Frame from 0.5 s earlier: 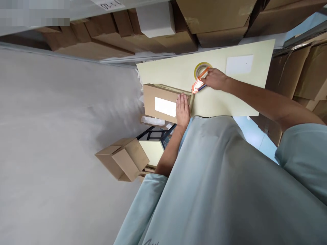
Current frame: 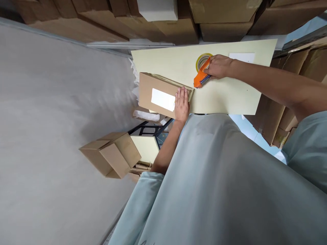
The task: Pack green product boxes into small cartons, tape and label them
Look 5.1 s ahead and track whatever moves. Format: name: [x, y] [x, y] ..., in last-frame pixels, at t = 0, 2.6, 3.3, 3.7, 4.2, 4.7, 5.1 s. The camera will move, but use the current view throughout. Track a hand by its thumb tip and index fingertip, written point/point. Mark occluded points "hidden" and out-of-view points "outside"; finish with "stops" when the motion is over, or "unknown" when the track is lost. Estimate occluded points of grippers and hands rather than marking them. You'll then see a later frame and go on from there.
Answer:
small brown carton: [163, 97] [162, 101] [179, 87] [189, 89] [189, 90] [197, 85] [191, 85]
orange and blue tape dispenser: [203, 71] outside stops
left hand: [187, 101]/[186, 89] [163, 92]/[160, 82] [151, 86]/[160, 94] [165, 90]/[170, 92] [166, 88]/[167, 84] [174, 100]/[174, 94] [174, 103]/[169, 93]

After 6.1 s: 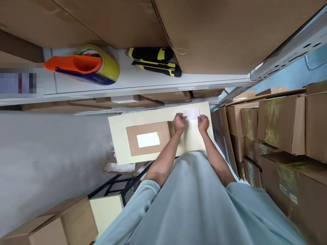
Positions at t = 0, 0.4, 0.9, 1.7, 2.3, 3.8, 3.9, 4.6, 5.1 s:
white adhesive label: [192, 114] [191, 114] [191, 114] [181, 116] [181, 117] [82, 181] [62, 190] [10, 215] outside
left hand: [185, 117]/[184, 114] [183, 117]/[183, 115] [183, 117]/[183, 115] [177, 111]/[177, 112] [173, 114]/[173, 115] [80, 202]/[89, 197] [63, 208]/[73, 203] [25, 214]/[40, 208] [31, 212]/[41, 209]
right hand: [199, 117]/[198, 117] [199, 117]/[198, 116] [200, 117]/[198, 116] [187, 118]/[185, 110] [186, 120]/[183, 109] [84, 183]/[107, 167] [63, 192]/[93, 173] [24, 207]/[59, 193] [29, 212]/[40, 211]

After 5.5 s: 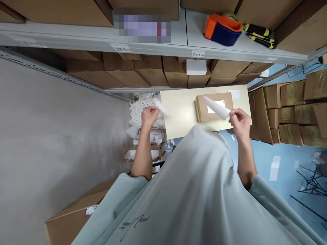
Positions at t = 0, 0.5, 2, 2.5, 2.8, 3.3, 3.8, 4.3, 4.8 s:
white adhesive label: [218, 108] [228, 112] [232, 100] [238, 100] [239, 102] [238, 105] [238, 105] [242, 106] [227, 114]
left hand: [163, 111]/[165, 111] [178, 99]/[175, 100] [231, 103]/[226, 106] [234, 104]/[227, 107] [236, 105]/[228, 109] [235, 107]/[227, 111] [237, 107]/[229, 110] [239, 109]/[233, 112] [223, 110]/[212, 102]
right hand: [229, 113]/[229, 115] [235, 115]/[234, 118] [254, 96]/[247, 100] [245, 102]/[239, 105] [242, 104]/[240, 104] [247, 103]/[241, 98] [243, 105]/[238, 98] [252, 101]/[246, 99] [240, 117]/[237, 118]

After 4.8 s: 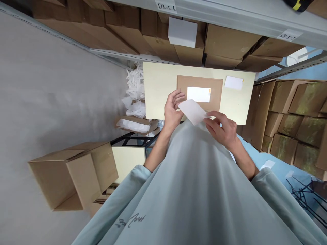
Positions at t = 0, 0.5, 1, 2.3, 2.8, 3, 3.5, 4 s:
white adhesive label: [193, 112] [195, 107] [198, 95] stops
left hand: [192, 106]/[181, 91] [184, 103]/[179, 102] [188, 92]/[187, 94] [187, 93]/[187, 94] [192, 97]/[187, 94] [195, 98]/[187, 94] [195, 91]/[191, 82] [193, 101]/[190, 89]
right hand: [207, 121]/[202, 121] [211, 115]/[210, 116] [209, 94]/[210, 96] [210, 94]/[209, 97] [205, 98]/[210, 97] [204, 95]/[209, 97] [203, 94]/[202, 89] [201, 102]/[205, 91]

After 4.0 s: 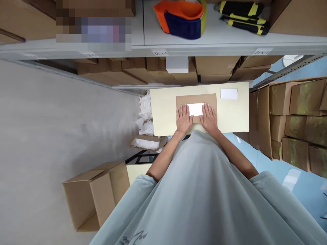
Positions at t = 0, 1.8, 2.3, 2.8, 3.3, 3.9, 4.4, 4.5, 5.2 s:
small brown carton: [196, 109] [214, 140] [239, 161] [249, 150] [250, 141] [251, 135] stops
right hand: [200, 114]/[202, 104] [234, 164]/[235, 153] [266, 182]/[262, 180] [280, 163]/[279, 160] [277, 149]/[279, 148] [269, 168]/[268, 162] [231, 186]/[229, 173] [206, 204]/[205, 189] outside

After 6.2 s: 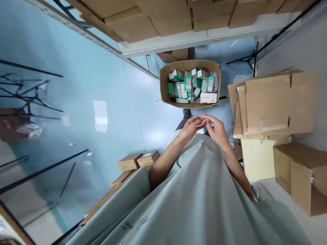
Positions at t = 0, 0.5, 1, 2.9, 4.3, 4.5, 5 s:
green product box: [188, 83] [188, 83] [188, 83] [181, 109] outside outside outside
left hand: [205, 119]/[206, 116] [162, 94]/[166, 96] [164, 90]/[167, 91] [184, 89]/[187, 87] outside outside outside
right hand: [205, 122]/[199, 119] [164, 98]/[158, 94] [164, 92]/[161, 91] [175, 115]/[182, 115] outside outside outside

